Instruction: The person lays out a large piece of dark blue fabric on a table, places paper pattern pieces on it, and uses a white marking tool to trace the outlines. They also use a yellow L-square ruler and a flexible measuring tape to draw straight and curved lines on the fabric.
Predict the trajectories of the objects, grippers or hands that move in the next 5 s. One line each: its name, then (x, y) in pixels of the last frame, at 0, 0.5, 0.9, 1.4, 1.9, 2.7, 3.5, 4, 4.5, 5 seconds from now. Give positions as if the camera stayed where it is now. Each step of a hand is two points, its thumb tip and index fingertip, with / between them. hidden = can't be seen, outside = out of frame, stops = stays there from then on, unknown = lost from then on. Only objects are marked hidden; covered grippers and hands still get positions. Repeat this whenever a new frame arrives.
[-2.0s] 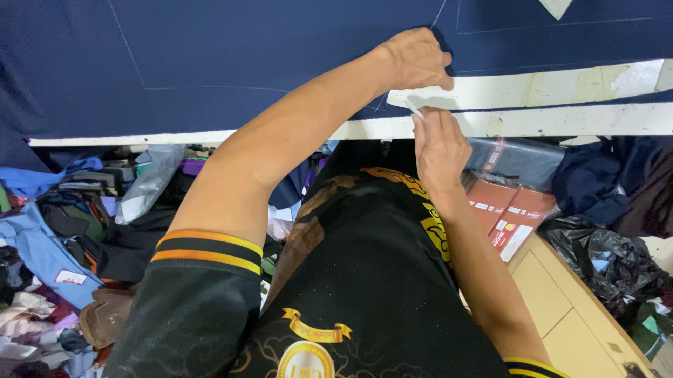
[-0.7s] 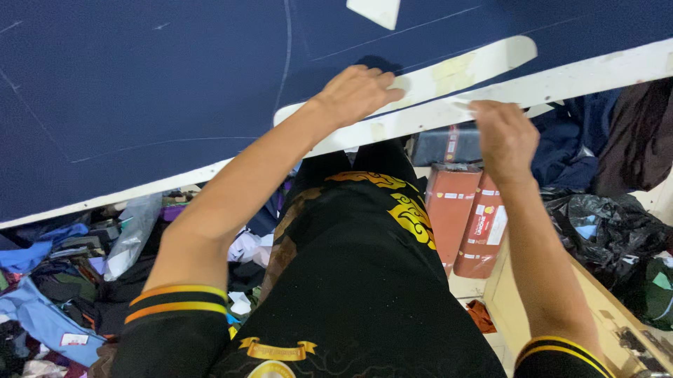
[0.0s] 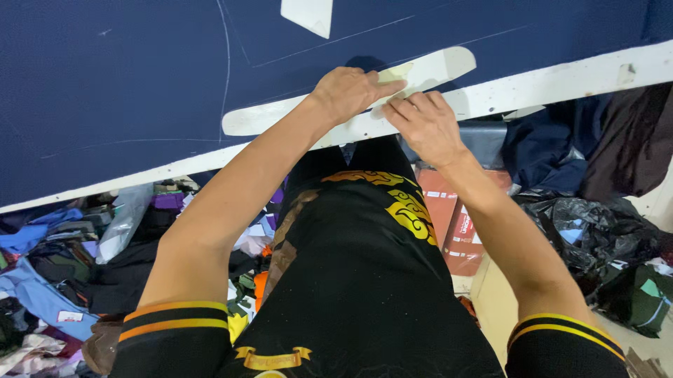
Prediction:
white tailor's chalk: (403, 107) (402, 99) (399, 103) (493, 62) (365, 57) hidden (483, 49) (545, 70) outside outside
long white curved ruler: (352, 97) (353, 93) (350, 96) (348, 98) (347, 94) (350, 95) (347, 94) (325, 102) (299, 46) outside
left hand: (367, 94)/(404, 78) (369, 88)/(409, 73) (371, 92)/(410, 76) (365, 95)/(405, 75) (428, 126)/(422, 91) (430, 128)/(432, 92) (435, 113)/(443, 66) (365, 112)/(354, 76) (298, 45)/(285, 31) outside
right hand: (399, 122)/(388, 107) (425, 108)/(412, 95) (422, 115)/(408, 100) (517, 67)/(508, 57) (377, 63)/(377, 49) (378, 76)/(365, 65) (491, 61)/(496, 54) (552, 75)/(553, 56) outside outside

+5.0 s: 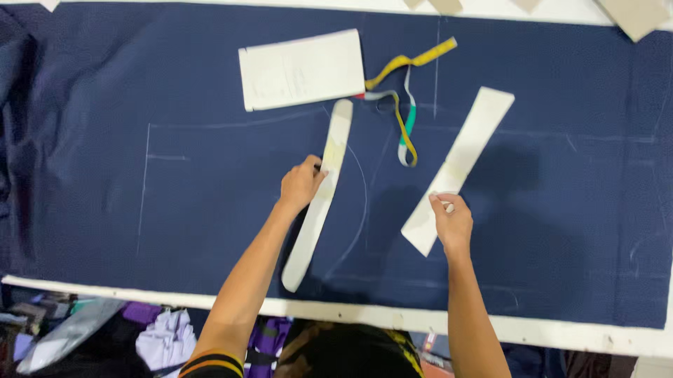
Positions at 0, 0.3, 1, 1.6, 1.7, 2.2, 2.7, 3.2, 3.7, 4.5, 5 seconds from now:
long white curved ruler: (323, 196) (340, 198) stops
long white rectangular pattern piece: hidden hidden outside (310, 87) (309, 101) (282, 91) stops
beige rectangular cardboard pattern piece: hidden outside outside outside outside outside (399, 88) (352, 159) stops
small narrow cardboard strip: hidden outside outside outside outside outside outside (331, 63) (329, 95) stops
long brown taped cardboard pattern piece: (442, 3) (442, 3) (442, 3) (442, 3) (442, 3) (442, 3) (442, 3) outside outside outside outside
left hand: (325, 169)/(318, 162) (302, 129)/(288, 109) (304, 122)/(283, 101) (313, 81)/(315, 82) (309, 87)/(304, 87) (300, 49)/(281, 20) outside (318, 64)/(321, 60) (312, 81)/(307, 71) (250, 10)/outside outside
right hand: (432, 197)/(439, 199) (436, 121)/(449, 115) (441, 1)/outside (387, 34)/(396, 20) outside (402, 2)/outside (405, 78)/(405, 81) (424, 9)/outside outside (442, 16)/outside (435, 5)/outside

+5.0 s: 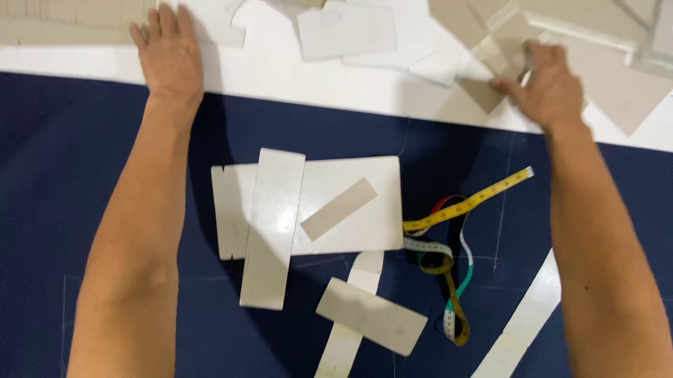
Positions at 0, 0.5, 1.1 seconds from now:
long brown taped cardboard pattern piece: (507, 26) (523, 29) (503, 51)
left hand: (189, 46)/outside (295, 91)/(271, 51) (292, 88)/(270, 55)
right hand: (486, 80)/(528, 34) (521, 69)/(550, 57) (487, 90)/(527, 57)

